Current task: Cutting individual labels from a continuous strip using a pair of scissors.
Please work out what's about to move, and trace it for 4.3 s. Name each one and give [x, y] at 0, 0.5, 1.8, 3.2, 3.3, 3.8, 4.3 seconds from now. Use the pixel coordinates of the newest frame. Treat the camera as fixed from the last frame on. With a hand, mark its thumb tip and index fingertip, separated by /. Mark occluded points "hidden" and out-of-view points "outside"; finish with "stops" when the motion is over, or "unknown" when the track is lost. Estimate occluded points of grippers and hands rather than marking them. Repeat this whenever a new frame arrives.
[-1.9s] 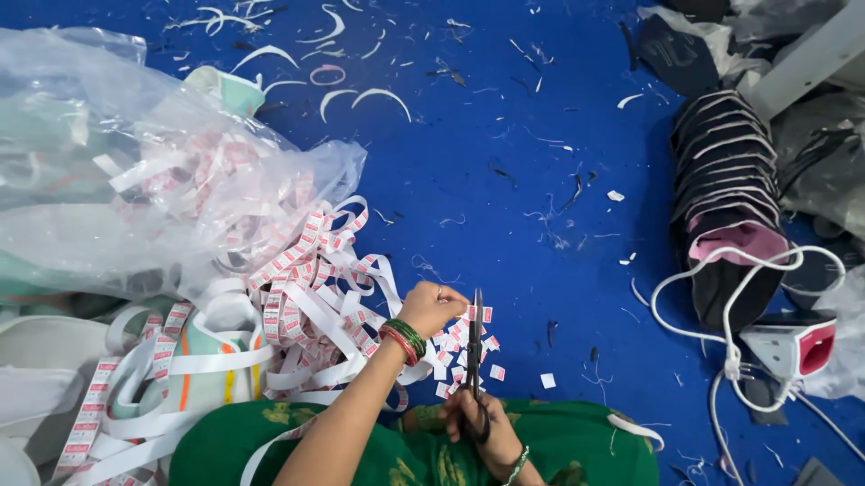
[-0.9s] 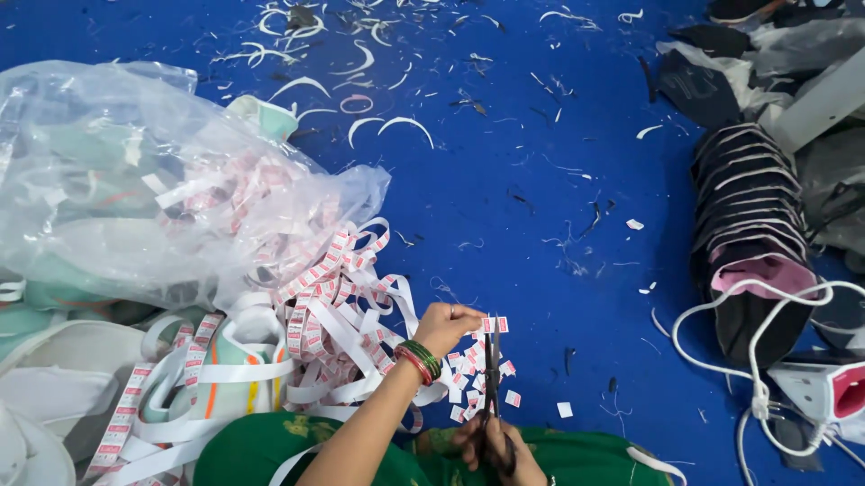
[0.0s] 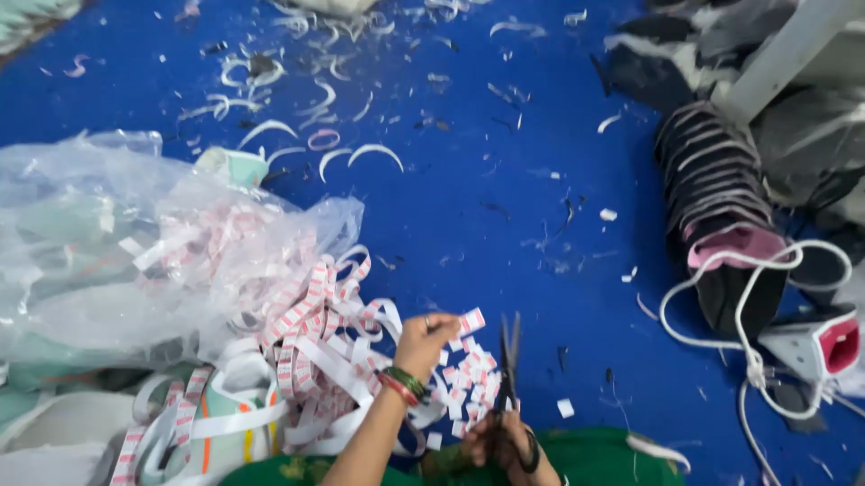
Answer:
black scissors: [510, 383] [485, 398] [513, 393] [526, 384] [501, 390] [483, 397] [481, 401]
white strip of red-printed labels: [468, 323] [474, 342] [485, 388] [469, 340] [467, 329] [483, 348] [471, 355]
left hand: [458, 327]/[461, 324] [468, 339]/[471, 336] [481, 380]/[483, 380] [464, 344]/[465, 342] [459, 328]/[461, 328] [476, 345]/[475, 345] [469, 354]/[468, 352]
right hand: [515, 413]/[483, 427] [483, 437]/[468, 451] [497, 421]/[486, 434] [524, 400]/[494, 418] [508, 412]/[472, 433] [482, 431]/[459, 440] [474, 440]/[467, 463]

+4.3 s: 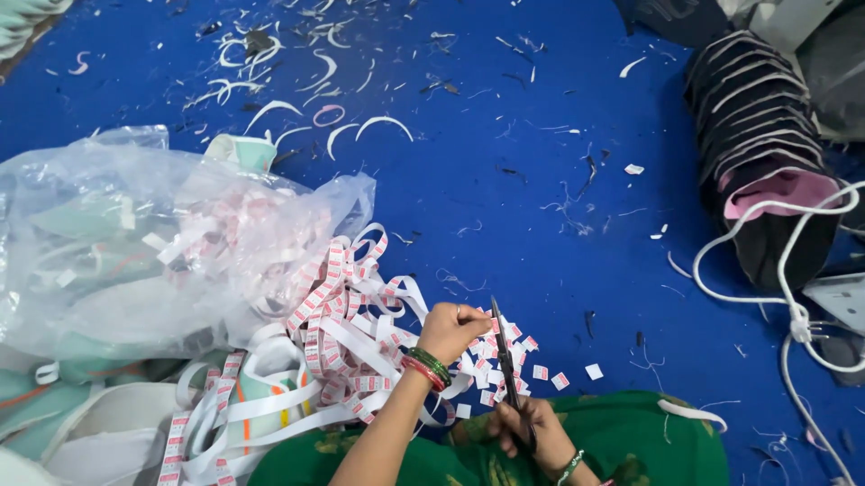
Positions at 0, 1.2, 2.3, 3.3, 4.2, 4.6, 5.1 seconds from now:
black scissors: [507, 367] [503, 367] [507, 365] [508, 369] [513, 365] [503, 365] [571, 327]
white strip of red-printed labels: [492, 324] [486, 317] [493, 317] [494, 322] [482, 309] [486, 314] [514, 349]
left hand: [490, 323]/[489, 321] [485, 318]/[487, 315] [483, 313]/[493, 309] [484, 316]/[491, 312] [471, 307]/[476, 307] [480, 312]/[484, 313] [501, 348]/[502, 345]
right hand: [502, 405]/[496, 427] [501, 404]/[497, 425] [504, 403]/[495, 422] [508, 405]/[490, 420] [521, 392]/[494, 412] [500, 403]/[491, 425] [536, 354]/[527, 361]

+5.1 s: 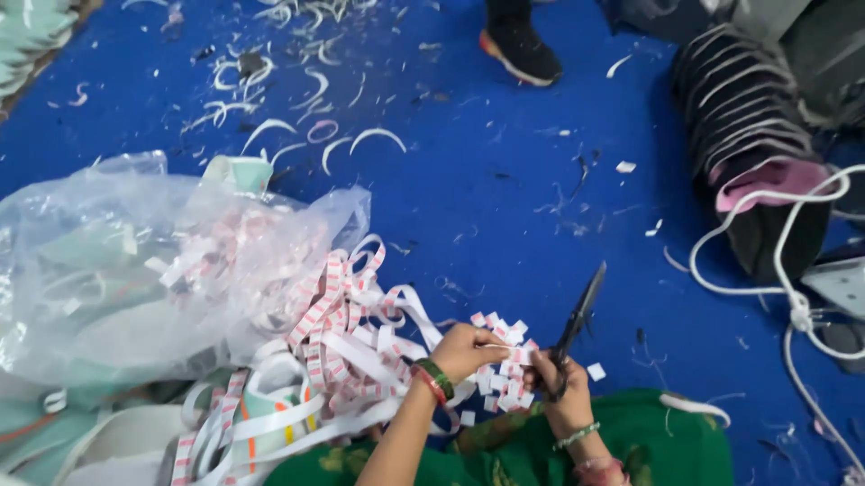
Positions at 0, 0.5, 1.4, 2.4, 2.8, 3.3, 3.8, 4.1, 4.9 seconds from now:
black scissors: [573, 329] [502, 371] [511, 373] [506, 375] [582, 342] [507, 372] [569, 339] [512, 374] [574, 337]
white strip of red-printed labels: [518, 354] [485, 312] [492, 322] [489, 322] [499, 333] [491, 324] [519, 362] [485, 316] [521, 360]
left hand: [505, 353]/[505, 350] [477, 309]/[481, 308] [488, 320]/[489, 320] [482, 322]/[486, 322] [497, 342]/[496, 336] [484, 323]/[487, 322] [509, 360]/[510, 360] [477, 316]/[480, 315] [507, 360]/[510, 357]
right hand: [540, 358]/[531, 365] [514, 405]/[493, 423] [509, 406]/[505, 426] [505, 415]/[501, 439] [554, 365]/[533, 379] [507, 410]/[492, 426] [535, 368]/[526, 377] [523, 401]/[497, 424] [539, 366]/[529, 375]

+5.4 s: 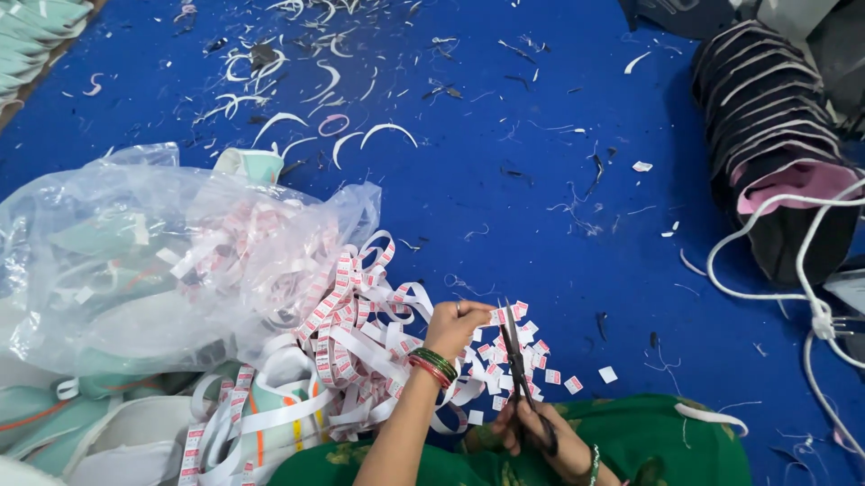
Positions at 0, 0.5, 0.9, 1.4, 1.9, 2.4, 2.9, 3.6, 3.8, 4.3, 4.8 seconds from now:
black scissors: [516, 364] [568, 335] [518, 366] [539, 349] [516, 372] [509, 368] [575, 337] [512, 373] [514, 380] [547, 356] [514, 377]
white strip of red-printed labels: [496, 316] [528, 357] [494, 311] [516, 356] [492, 312] [493, 317] [525, 360] [493, 325] [487, 332] [494, 317] [493, 322]
left hand: [487, 313]/[493, 311] [515, 358]/[519, 353] [483, 312]/[488, 309] [505, 347]/[510, 343] [482, 310]/[485, 309] [486, 313]/[490, 311] [517, 357]/[518, 357] [486, 323]/[489, 323] [483, 330]/[483, 333] [484, 319]/[489, 316] [488, 322]/[492, 322]
right hand: [520, 402]/[503, 418] [538, 367]/[528, 376] [528, 392]/[502, 416] [521, 384]/[514, 402] [523, 401]/[497, 421] [509, 411]/[498, 428] [539, 367]/[532, 378] [512, 413]/[503, 438] [514, 415]/[513, 441] [551, 374]/[521, 394] [510, 412]/[507, 435]

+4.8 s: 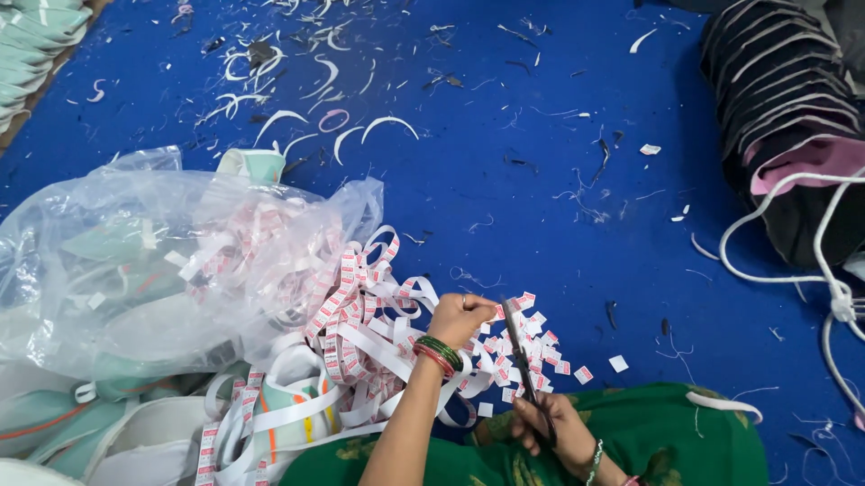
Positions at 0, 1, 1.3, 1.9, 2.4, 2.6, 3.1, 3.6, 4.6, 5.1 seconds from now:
black scissors: [522, 364] [524, 354] [592, 321] [521, 358] [573, 334] [526, 352] [516, 354] [586, 327] [593, 337] [514, 365]
white strip of red-printed labels: [499, 311] [501, 311] [528, 343] [500, 308] [507, 312] [499, 295] [499, 307] [510, 320] [507, 320] [497, 316]
left hand: [493, 311]/[497, 311] [495, 312]/[499, 310] [519, 340]/[521, 336] [493, 306]/[498, 304] [499, 314]/[502, 310] [486, 298]/[492, 294] [489, 304]/[494, 302] [507, 327]/[509, 321] [500, 325]/[503, 321] [488, 314]/[494, 311]
right hand: [519, 399]/[517, 423] [521, 394]/[517, 419] [556, 348]/[543, 358] [520, 398]/[515, 421] [562, 352]/[538, 373] [534, 380]/[513, 402] [516, 396]/[511, 419] [561, 350]/[541, 365] [570, 356]/[545, 371] [514, 406]/[509, 426]

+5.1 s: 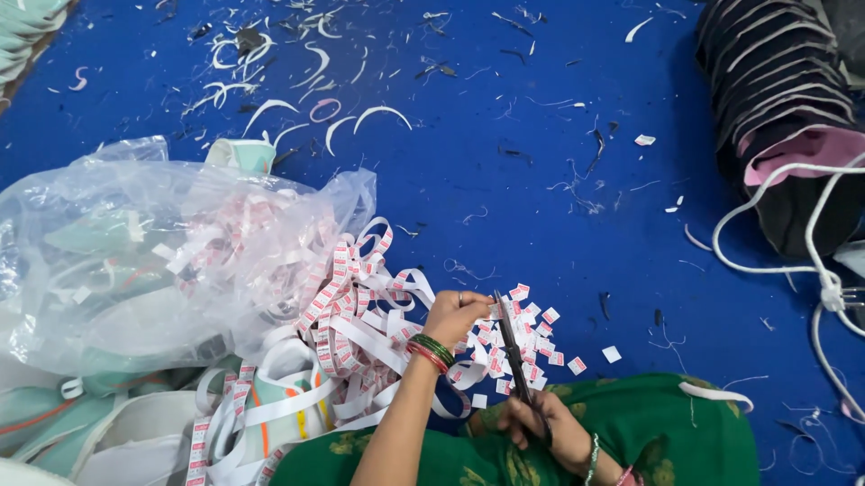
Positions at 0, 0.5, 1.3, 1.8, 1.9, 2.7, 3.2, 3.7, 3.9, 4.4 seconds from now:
black scissors: [514, 358] [594, 316] [560, 336] [525, 355] [521, 354] [568, 331] [519, 353] [572, 327] [583, 329] [519, 354]
white strip of red-printed labels: [496, 309] [518, 322] [530, 352] [502, 302] [500, 306] [504, 316] [501, 308] [532, 358] [501, 309] [500, 310]
left hand: [488, 307]/[493, 304] [512, 323]/[514, 317] [518, 341]/[521, 337] [491, 302]/[494, 300] [494, 305]/[498, 303] [500, 315]/[502, 311] [496, 306]/[498, 304] [521, 349]/[524, 346] [496, 313]/[498, 310] [492, 308]/[497, 305]
right hand: [514, 399]/[508, 419] [561, 341]/[545, 352] [542, 365]/[530, 375] [532, 384]/[511, 406] [524, 392]/[507, 410] [560, 351]/[535, 367] [517, 393]/[506, 417] [540, 357]/[534, 371] [568, 346]/[540, 364] [525, 390]/[506, 412]

